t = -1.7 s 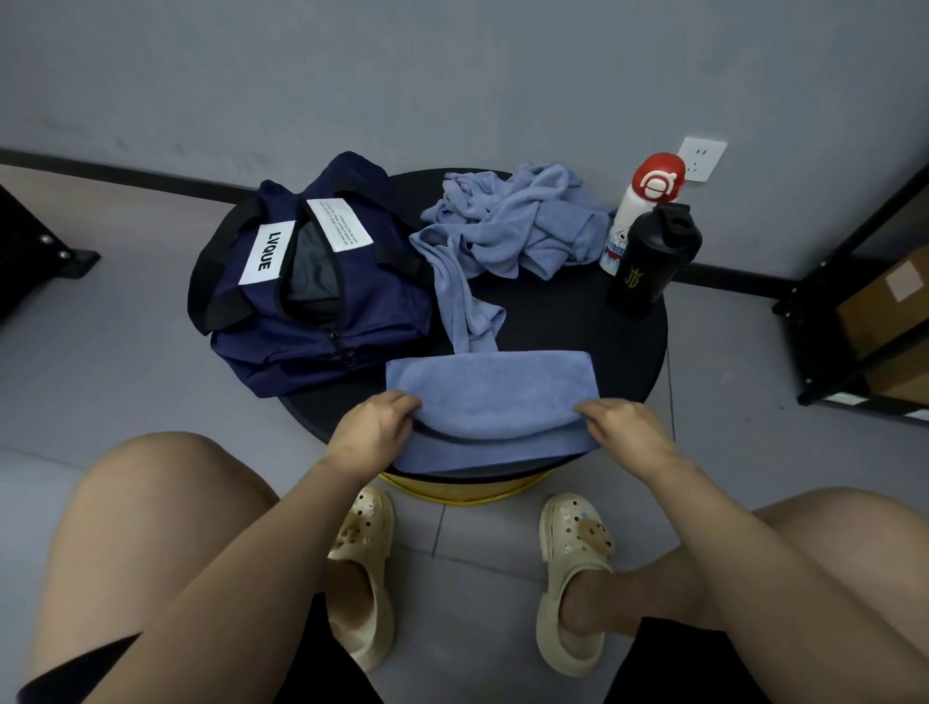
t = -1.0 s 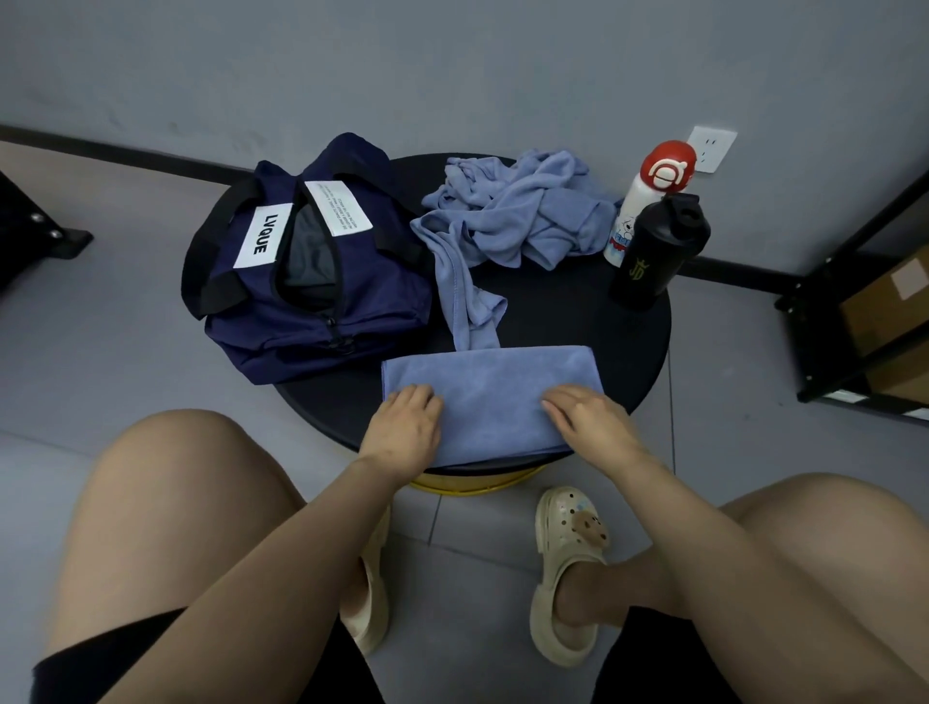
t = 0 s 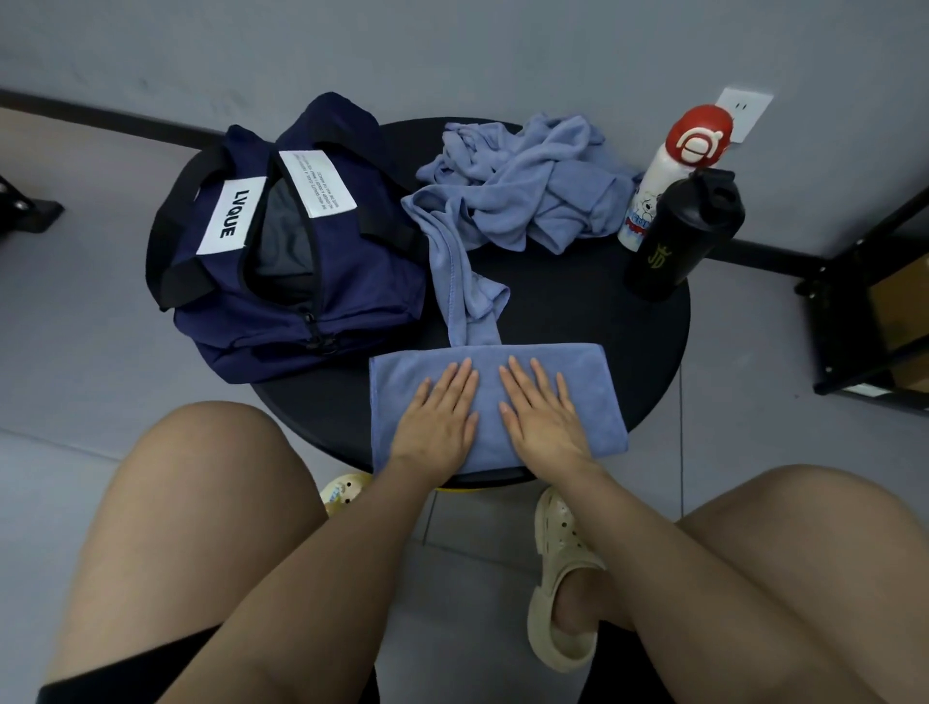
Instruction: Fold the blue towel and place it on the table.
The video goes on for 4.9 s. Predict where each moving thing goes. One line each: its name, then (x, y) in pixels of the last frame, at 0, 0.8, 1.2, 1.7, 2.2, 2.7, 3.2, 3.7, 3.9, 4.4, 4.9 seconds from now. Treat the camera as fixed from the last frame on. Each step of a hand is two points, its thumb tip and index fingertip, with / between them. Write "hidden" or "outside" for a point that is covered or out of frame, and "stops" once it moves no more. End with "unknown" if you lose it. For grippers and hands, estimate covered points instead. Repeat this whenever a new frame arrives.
blue towel: (493, 408) (493, 408) (476, 410) (495, 414) (493, 413) (524, 404) (541, 411) (534, 408) (539, 409) (551, 398) (596, 353)
left hand: (473, 406)/(470, 360) (387, 400)/(350, 367) (372, 400)/(365, 402) (439, 414)/(433, 373) (437, 439)/(425, 384) (504, 425)/(496, 375) (514, 403)/(507, 362) (505, 393)/(493, 347) (519, 402)/(508, 354) (535, 394)/(529, 349) (573, 359)/(570, 318)
right hand: (504, 401)/(506, 360) (506, 411)/(512, 367) (481, 417)/(491, 373) (461, 370)/(451, 379) (479, 377)/(480, 369) (564, 368)/(561, 357) (586, 386)/(588, 382) (563, 384)/(568, 385) (578, 390)/(586, 379) (555, 394)/(561, 354) (593, 358)/(600, 322)

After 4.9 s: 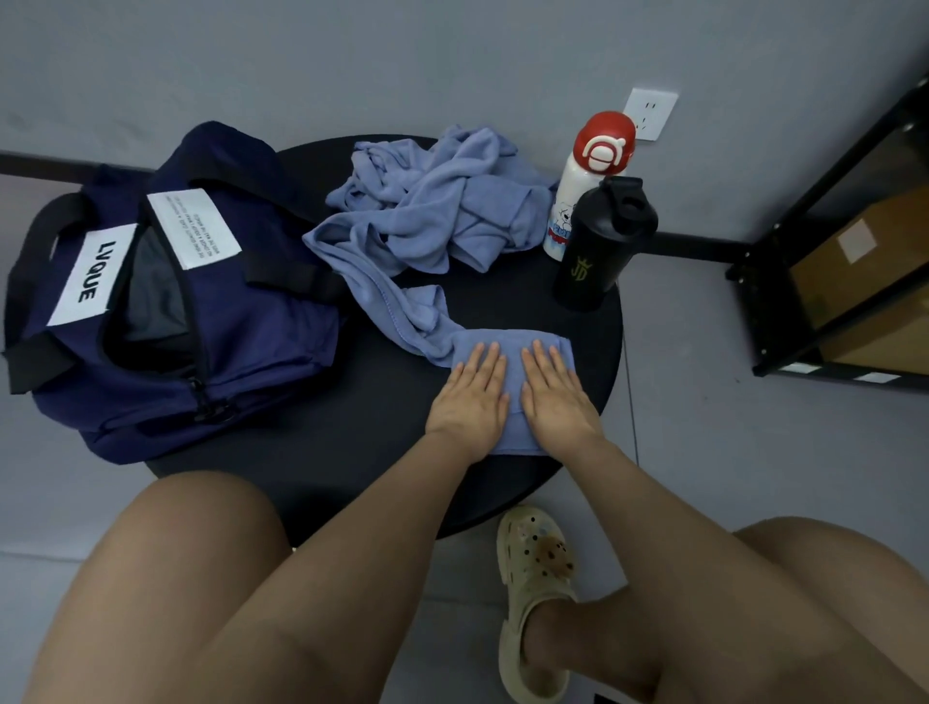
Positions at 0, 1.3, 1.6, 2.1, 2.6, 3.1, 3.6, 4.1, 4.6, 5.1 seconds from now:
blue towel: (515, 390) (530, 352) stops
blue towel with Yoga Fitness logo: (388, 292) (389, 252) (400, 243) (356, 150) outside outside outside hidden hidden (299, 379)
left hand: (505, 387)/(498, 342) (433, 272)/(438, 275) (387, 203)/(390, 202) outside outside unknown
right hand: (528, 381)/(531, 342) (451, 292)/(456, 278) (452, 218)/(444, 217) outside outside unknown

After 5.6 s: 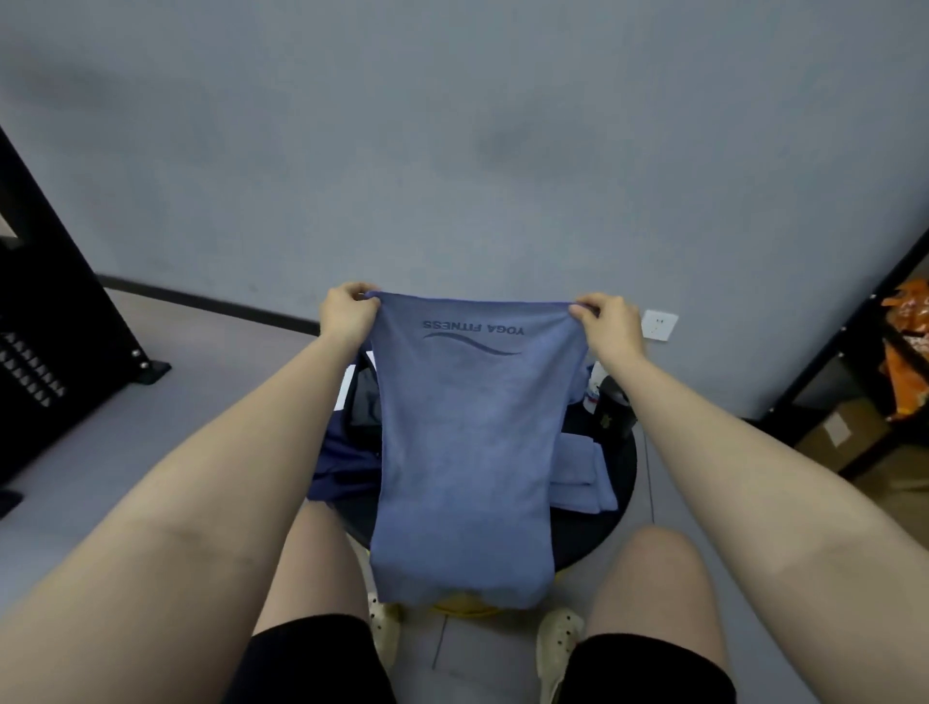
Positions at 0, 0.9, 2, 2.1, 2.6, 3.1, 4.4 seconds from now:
blue towel with Yoga Fitness logo: (467, 450) (462, 534) (468, 536) (468, 535) (467, 535) (491, 510) (483, 448)
left hand: (368, 305)/(385, 296) (390, 528)/(386, 532) (407, 514)/(406, 512) (410, 521)/(418, 525) (420, 500)/(423, 505) (432, 457)/(431, 445) (389, 385)/(387, 364)
right hand: (575, 307)/(574, 306) (526, 539)/(525, 539) (530, 502)/(532, 500) (524, 510)/(524, 504) (519, 486)/(519, 495) (551, 462)/(559, 455) (591, 403)/(597, 384)

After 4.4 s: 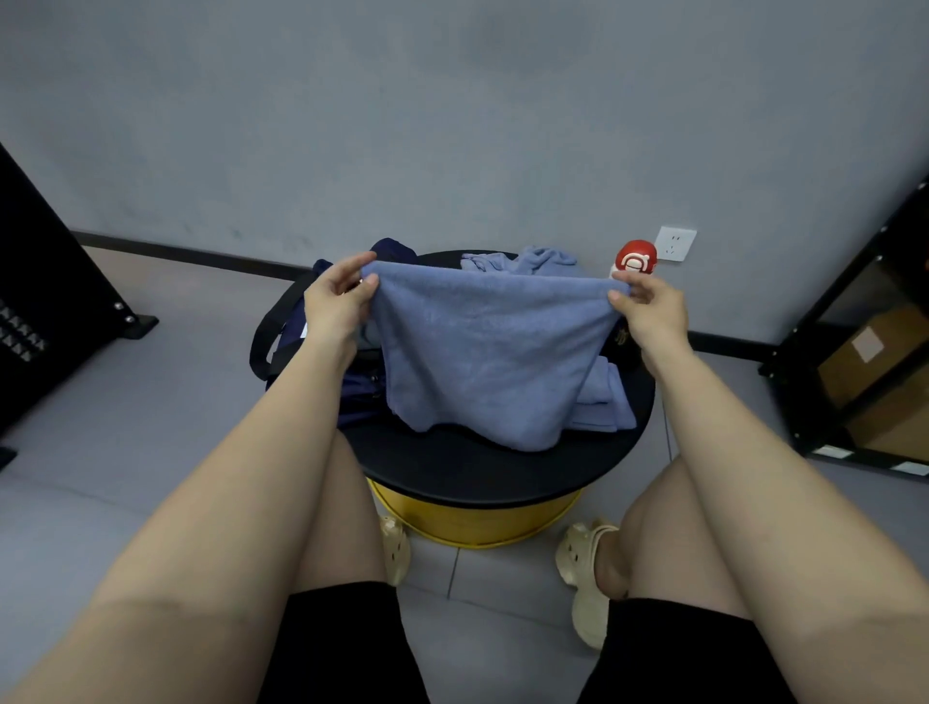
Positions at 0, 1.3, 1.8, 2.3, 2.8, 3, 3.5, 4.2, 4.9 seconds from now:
blue towel with Yoga Fitness logo: (488, 351) (496, 365) (505, 409) (487, 423) (481, 421) (482, 433) (485, 465) (481, 469) (475, 456)
left hand: (375, 281)/(371, 256) (366, 301)/(370, 293) (369, 320)/(371, 324) (381, 341)/(382, 344) (378, 344)/(382, 342) (381, 364)/(388, 360) (393, 433)/(400, 432) (406, 467)/(420, 459) (433, 462)/(420, 426)
right hand: (609, 296)/(616, 275) (626, 299)/(626, 295) (646, 323)/(647, 322) (598, 347)/(598, 345) (581, 341)/(577, 340) (580, 363)/(578, 362) (587, 439)/(585, 439) (554, 461)/(555, 470) (497, 462)/(497, 428)

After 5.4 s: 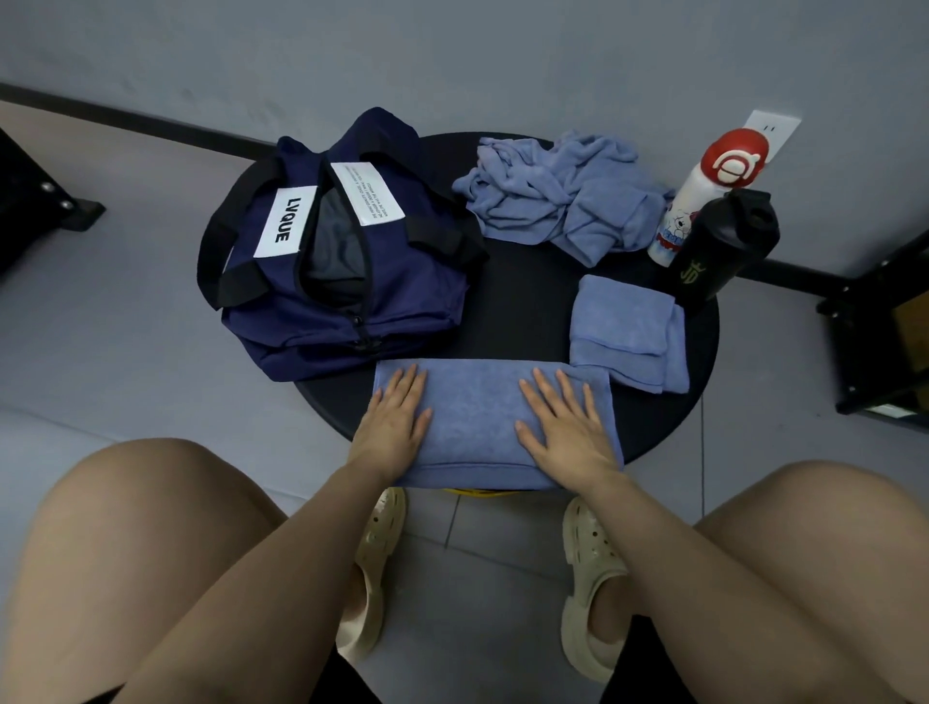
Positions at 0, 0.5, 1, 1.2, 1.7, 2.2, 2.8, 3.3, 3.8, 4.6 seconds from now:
blue towel with Yoga Fitness logo: (492, 422) (494, 424) (481, 426) (490, 425) (510, 415) (543, 415) (539, 420) (537, 426) (546, 397) (643, 316)
left hand: (428, 405)/(418, 364) (399, 408)/(372, 404) (395, 399)/(386, 388) (435, 399)/(426, 376) (473, 411)/(474, 375) (536, 413)/(519, 367) (532, 416)/(522, 375) (498, 405)/(480, 397) (501, 365)/(492, 355) (606, 287)/(592, 283)
right hand: (518, 419)/(524, 375) (497, 427)/(502, 381) (473, 430)/(479, 386) (474, 403)/(477, 384) (503, 375)/(505, 392) (598, 387)/(584, 395) (563, 412)/(579, 375) (581, 403)/(584, 399) (589, 377)/(595, 375) (680, 310)/(696, 307)

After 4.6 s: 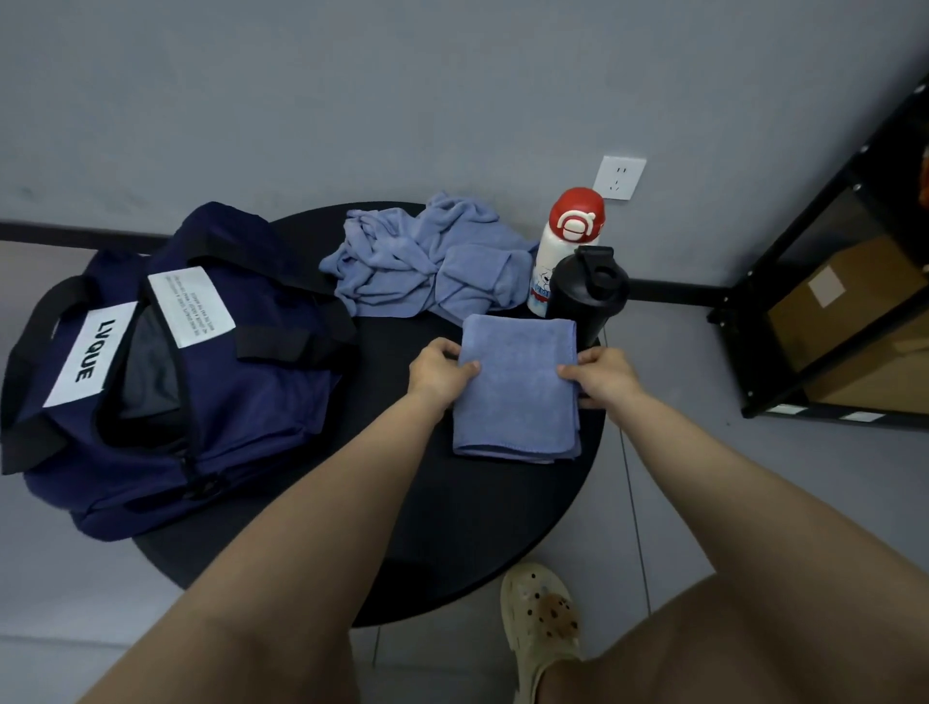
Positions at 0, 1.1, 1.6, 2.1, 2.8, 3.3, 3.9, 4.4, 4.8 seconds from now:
blue towel: hidden hidden hidden hidden hidden hidden (424, 251) (423, 246) (408, 218)
left hand: (477, 360)/(463, 357) (490, 380)/(482, 343) (330, 388)/(318, 335) (173, 392)/(130, 352) (142, 335)/(119, 301) (282, 287)/(276, 245) (401, 277)/(416, 238) (407, 241)/(401, 243) (368, 150)/(367, 150)
right hand: (557, 370)/(569, 367) (510, 388)/(529, 347) (384, 410)/(387, 342) (215, 407)/(217, 331) (201, 360)/(207, 298) (336, 310)/(352, 268) (426, 274)/(439, 245) (429, 248)/(434, 247) (439, 172)/(435, 175)

